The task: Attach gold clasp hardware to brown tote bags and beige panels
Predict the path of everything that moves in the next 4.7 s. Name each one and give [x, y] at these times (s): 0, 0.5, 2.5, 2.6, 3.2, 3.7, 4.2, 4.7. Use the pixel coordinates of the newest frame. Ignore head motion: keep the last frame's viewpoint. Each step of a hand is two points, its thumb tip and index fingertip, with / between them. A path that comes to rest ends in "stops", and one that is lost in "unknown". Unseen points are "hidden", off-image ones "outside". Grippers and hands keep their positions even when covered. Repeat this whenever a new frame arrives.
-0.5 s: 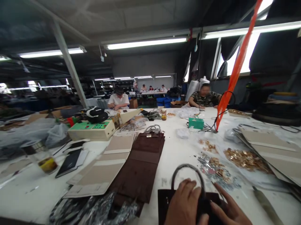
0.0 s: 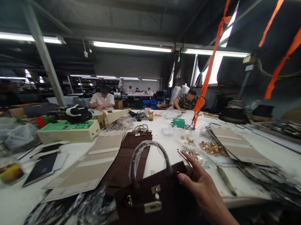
brown tote bag with gold clasp: [128, 161] [128, 161] [128, 161] [128, 161] [128, 161] [128, 161] [136, 160] [142, 160]
stack of beige panels: [89, 164] hidden [88, 174] [89, 172] [96, 162] [91, 161] [97, 156] [97, 156]
right hand: [179, 173]/[182, 154] [160, 158]/[159, 151] unknown

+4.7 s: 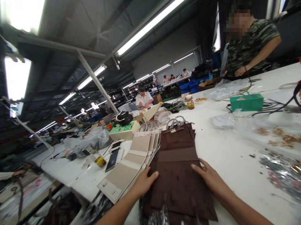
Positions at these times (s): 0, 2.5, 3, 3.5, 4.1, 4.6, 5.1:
brown tote bag with gold clasp: [176, 172] [168, 169] [165, 170] [162, 170] [177, 205] [193, 198] [208, 200]
left hand: [158, 172]/[152, 167] [162, 143]/[159, 143] [159, 138]/[156, 137] [161, 134]/[160, 132] [167, 183]/[173, 172] [188, 171]/[194, 166] [217, 181]/[212, 166]
right hand: [194, 162]/[196, 157] [187, 174]/[186, 165] unknown

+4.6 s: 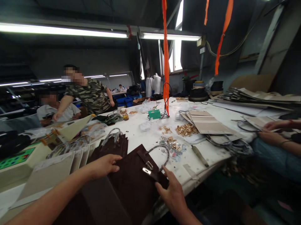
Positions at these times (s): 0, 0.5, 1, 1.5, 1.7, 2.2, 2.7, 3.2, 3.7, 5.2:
brown tote bag with gold clasp: [125, 194] [137, 189] [138, 194] [136, 203] [134, 200] [138, 207] [129, 210] [100, 219] outside [124, 224]
small gold clasp piece: hidden hidden hidden hidden hidden [173, 164] [169, 169] [141, 163] [128, 176] hidden
left hand: [119, 169]/[124, 164] [141, 169]/[139, 161] [141, 173]/[142, 163] [141, 179]/[147, 172] [142, 180]/[146, 174] [141, 167]/[143, 166] [141, 166]/[140, 168] [116, 157]/[113, 164] [105, 185]/[109, 189] unknown
right hand: [159, 183]/[162, 166] [161, 189]/[159, 180] [176, 151]/[175, 148] [176, 152]/[178, 154] [175, 152]/[178, 155] [157, 165]/[159, 170] [164, 172]/[163, 173] [133, 168]/[138, 174] [122, 194]/[128, 202] [129, 202]/[129, 208]

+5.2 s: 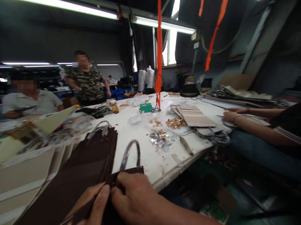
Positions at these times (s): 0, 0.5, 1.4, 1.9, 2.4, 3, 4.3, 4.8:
brown tote bag with gold clasp: [111, 209] [108, 199] [106, 188] [105, 203] [105, 204] [109, 206] [104, 207] [108, 197]
small gold clasp piece: hidden hidden [165, 140] [153, 155] [136, 173] [135, 165] [136, 168] [135, 170]
right hand: [116, 189]/[117, 195] [150, 158]/[150, 160] [161, 141]/[162, 141] [150, 156]/[149, 157] [133, 175]/[129, 174] [129, 166]/[130, 162] [132, 167]/[131, 165] [132, 168]/[134, 155]

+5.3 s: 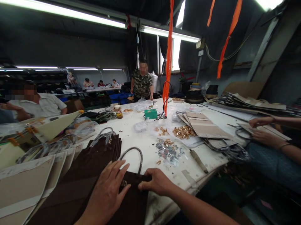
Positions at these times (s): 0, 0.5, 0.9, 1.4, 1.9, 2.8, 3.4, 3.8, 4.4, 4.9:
brown tote bag with gold clasp: [125, 205] [123, 195] [119, 196] [108, 224] outside outside outside stops
small gold clasp piece: hidden hidden [160, 134] [125, 195] [124, 187] [129, 184] [127, 185] [125, 189] stops
left hand: [127, 182]/[129, 166] [110, 188]/[105, 173] [114, 179]/[113, 176] [111, 173]/[113, 178] [110, 178]/[116, 185] [106, 184]/[113, 186] [106, 184]/[113, 186] [107, 184]/[114, 186] [107, 184]/[112, 185] [108, 184]/[109, 185]
right hand: [139, 189]/[143, 184] [160, 136]/[160, 136] [160, 134]/[159, 135] [131, 191]/[130, 193] [127, 191]/[124, 189] [128, 187]/[130, 185] [128, 188]/[129, 184] [129, 192]/[125, 190] [129, 193]/[127, 193] [127, 194]/[126, 193]

